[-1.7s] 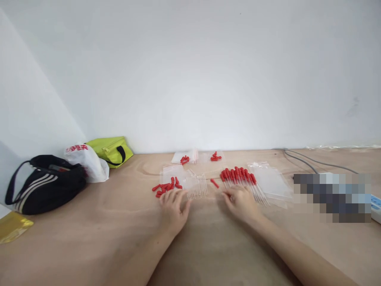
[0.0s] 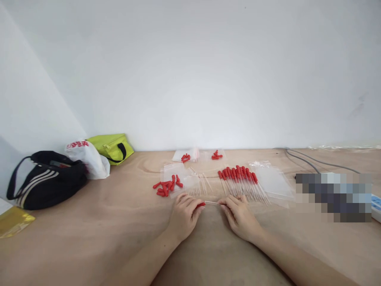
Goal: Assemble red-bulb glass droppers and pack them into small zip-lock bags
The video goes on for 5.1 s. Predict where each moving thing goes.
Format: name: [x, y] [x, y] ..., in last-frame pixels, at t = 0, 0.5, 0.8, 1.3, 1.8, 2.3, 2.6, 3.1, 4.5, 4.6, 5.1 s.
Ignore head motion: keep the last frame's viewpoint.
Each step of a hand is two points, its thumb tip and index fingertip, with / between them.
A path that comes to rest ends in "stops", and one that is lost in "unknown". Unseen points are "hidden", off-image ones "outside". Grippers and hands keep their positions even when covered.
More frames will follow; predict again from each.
red rubber bulb: [201, 205] [205, 211] [204, 213] [203, 214] [220, 172] stops
glass dropper tube: [214, 203] [215, 209] [214, 211] [213, 214] [226, 184] [223, 183] hidden hidden [225, 186] stops
red rubber bulb: hidden hidden hidden hidden hidden hidden [171, 188] [181, 184] [207, 211] [206, 210] [204, 209]
glass dropper tube: hidden hidden hidden hidden hidden hidden [207, 182] [211, 180] [215, 210] stops
left hand: [203, 206]/[205, 206] [205, 211]/[207, 213] [206, 214]/[207, 217] [207, 215]/[206, 218] [197, 204]/[197, 200] [195, 201]/[194, 202] [177, 188]/[175, 187] [182, 186]/[185, 185] [208, 211]/[211, 214] stops
right hand: [224, 206]/[218, 208] [222, 206]/[216, 210] [223, 208]/[218, 212] [218, 211]/[219, 221] [225, 181]/[225, 181] [218, 180]/[219, 182] [209, 183]/[210, 180] [218, 191]/[213, 184] [219, 207]/[214, 207] [218, 208]/[216, 209] [214, 209]/[216, 215]

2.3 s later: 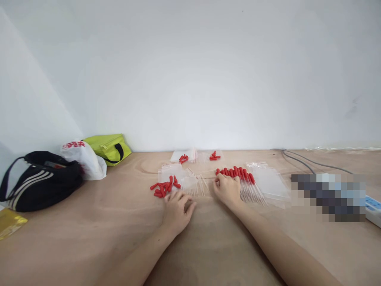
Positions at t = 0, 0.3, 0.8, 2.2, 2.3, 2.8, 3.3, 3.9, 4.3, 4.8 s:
red rubber bulb: hidden [169, 189] [179, 185] [205, 212] [203, 211] [202, 210] [223, 170] hidden hidden hidden
glass dropper tube: hidden [205, 183] [209, 181] [212, 211] [212, 211] [210, 210] [229, 181] hidden hidden hidden
red rubber bulb: hidden hidden hidden hidden hidden hidden hidden hidden [173, 180] [198, 209]
glass dropper tube: hidden hidden hidden hidden hidden hidden hidden hidden [200, 184] [216, 187]
left hand: [193, 202]/[191, 203] [175, 188]/[172, 188] [180, 187]/[183, 186] [205, 212]/[209, 215] [205, 213]/[208, 215] [204, 211]/[207, 213] [167, 183]/[166, 179] [175, 182]/[172, 180] [174, 179]/[175, 180] [192, 209]/[195, 209]
right hand: [216, 180]/[217, 183] [207, 183]/[208, 181] [216, 192]/[211, 185] [216, 208]/[212, 208] [216, 208]/[213, 210] [211, 210]/[214, 216] [228, 179]/[227, 179] [215, 182]/[217, 184] [202, 183]/[205, 186] [218, 189]/[215, 189]

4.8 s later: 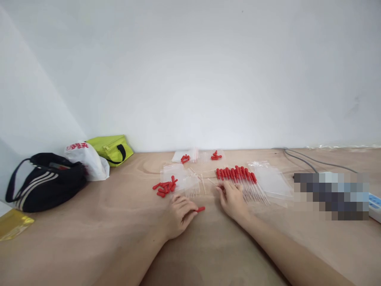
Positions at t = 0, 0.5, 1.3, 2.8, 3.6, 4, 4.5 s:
red rubber bulb: [201, 209] [200, 207] [194, 202] [203, 213] [228, 169] hidden hidden
glass dropper tube: [217, 187] [214, 207] [219, 202] [212, 213] [233, 180] hidden hidden
red rubber bulb: hidden hidden hidden hidden hidden [172, 177] [181, 180]
glass dropper tube: hidden hidden hidden hidden hidden [202, 180] [211, 181]
left hand: [194, 209]/[197, 209] [201, 208]/[203, 210] [197, 202]/[200, 202] [205, 213]/[207, 215] [169, 183]/[168, 181] [177, 177]/[174, 179] [183, 182]/[183, 182]
right hand: [220, 188]/[217, 189] [222, 208]/[216, 210] [224, 204]/[220, 207] [214, 211]/[213, 218] [225, 177]/[227, 180] [205, 182]/[206, 179] [218, 192]/[212, 184]

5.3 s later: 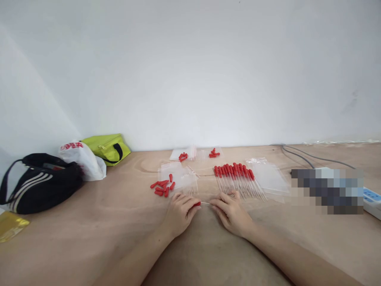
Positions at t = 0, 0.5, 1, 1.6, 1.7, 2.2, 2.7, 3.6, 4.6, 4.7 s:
red rubber bulb: [197, 204] [201, 211] [200, 210] [199, 209] [198, 207] [223, 165] hidden hidden hidden hidden
glass dropper tube: [208, 204] [210, 209] [209, 210] [207, 209] [206, 207] [228, 175] hidden hidden hidden hidden
red rubber bulb: hidden hidden hidden hidden hidden hidden [173, 184] [180, 182] [199, 202] [198, 202]
glass dropper tube: hidden hidden hidden hidden hidden hidden [203, 182] [202, 177] [215, 200] [214, 200]
left hand: [200, 205]/[201, 205] [203, 210]/[203, 213] [202, 211]/[202, 213] [201, 209]/[202, 212] [200, 206]/[202, 207] [194, 203]/[193, 209] [179, 183]/[177, 184] [184, 179]/[187, 175] [201, 203]/[200, 204] [201, 203]/[200, 204]
right hand: [215, 206]/[209, 205] [216, 206]/[211, 211] [214, 207]/[211, 213] [210, 207]/[209, 214] [210, 208]/[209, 213] [226, 171]/[226, 171] [207, 182]/[207, 183] [206, 184]/[201, 180] [220, 201]/[216, 203] [220, 203]/[215, 204]

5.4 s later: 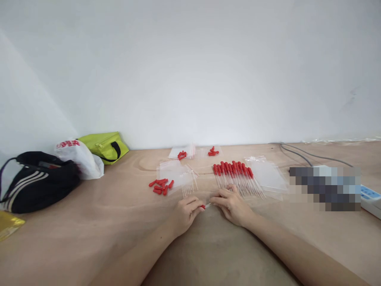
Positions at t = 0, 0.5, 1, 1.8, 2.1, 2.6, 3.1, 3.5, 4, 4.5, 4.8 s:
red rubber bulb: [202, 207] [201, 208] [201, 207] [230, 162] hidden hidden hidden hidden hidden hidden hidden
glass dropper tube: [210, 204] [210, 207] [209, 207] [235, 173] hidden hidden hidden hidden hidden hidden hidden
red rubber bulb: hidden hidden hidden hidden [170, 183] [185, 187] [197, 198] [197, 202] [199, 207] [199, 208] [200, 190]
glass dropper tube: hidden hidden hidden hidden [196, 177] [201, 176] [209, 197] [208, 202] [209, 205] [208, 207] [211, 197]
left hand: [204, 206]/[206, 209] [205, 209]/[205, 213] [205, 208]/[206, 212] [169, 184]/[168, 180] [170, 185]/[169, 182] [182, 190]/[184, 188] [195, 200]/[202, 198] [199, 203]/[203, 204] [202, 207]/[203, 211] [202, 207]/[203, 210] [193, 195]/[194, 190]
right hand: [217, 200]/[208, 203] [216, 205]/[213, 210] [211, 206]/[212, 213] [226, 171]/[227, 173] [199, 180]/[199, 177] [209, 187]/[203, 178] [218, 201]/[213, 202] [216, 203]/[210, 205] [217, 203]/[212, 207] [211, 205]/[209, 212] [214, 196]/[214, 201]

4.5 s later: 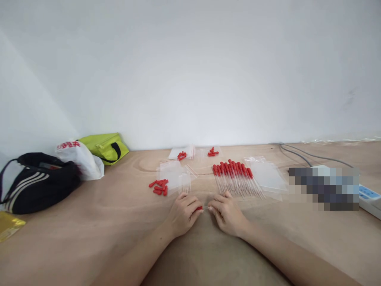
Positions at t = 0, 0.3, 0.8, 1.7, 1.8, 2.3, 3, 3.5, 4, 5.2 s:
red rubber bulb: [199, 208] [200, 191] [224, 164] hidden hidden hidden hidden hidden hidden hidden
glass dropper tube: [208, 207] [211, 198] [230, 174] hidden hidden hidden hidden hidden hidden hidden
red rubber bulb: hidden hidden hidden [177, 193] [176, 193] [188, 191] [193, 194] [195, 197] [197, 204] [211, 167]
glass dropper tube: hidden hidden hidden [204, 181] [206, 183] [220, 187] [208, 197] [207, 198] [208, 201] [217, 178]
left hand: [202, 208]/[203, 210] [193, 195]/[194, 190] [168, 184]/[167, 179] [183, 192]/[180, 188] [182, 191]/[179, 190] [186, 192]/[189, 190] [195, 197]/[190, 197] [196, 199]/[199, 195] [200, 204]/[202, 210] [183, 192]/[180, 186]
right hand: [211, 206]/[209, 212] [214, 196]/[214, 201] [226, 171]/[228, 171] [209, 186]/[209, 187] [212, 188]/[210, 187] [224, 192]/[221, 195] [219, 200]/[213, 201] [218, 201]/[210, 202] [225, 198]/[209, 197] [217, 180]/[213, 174]

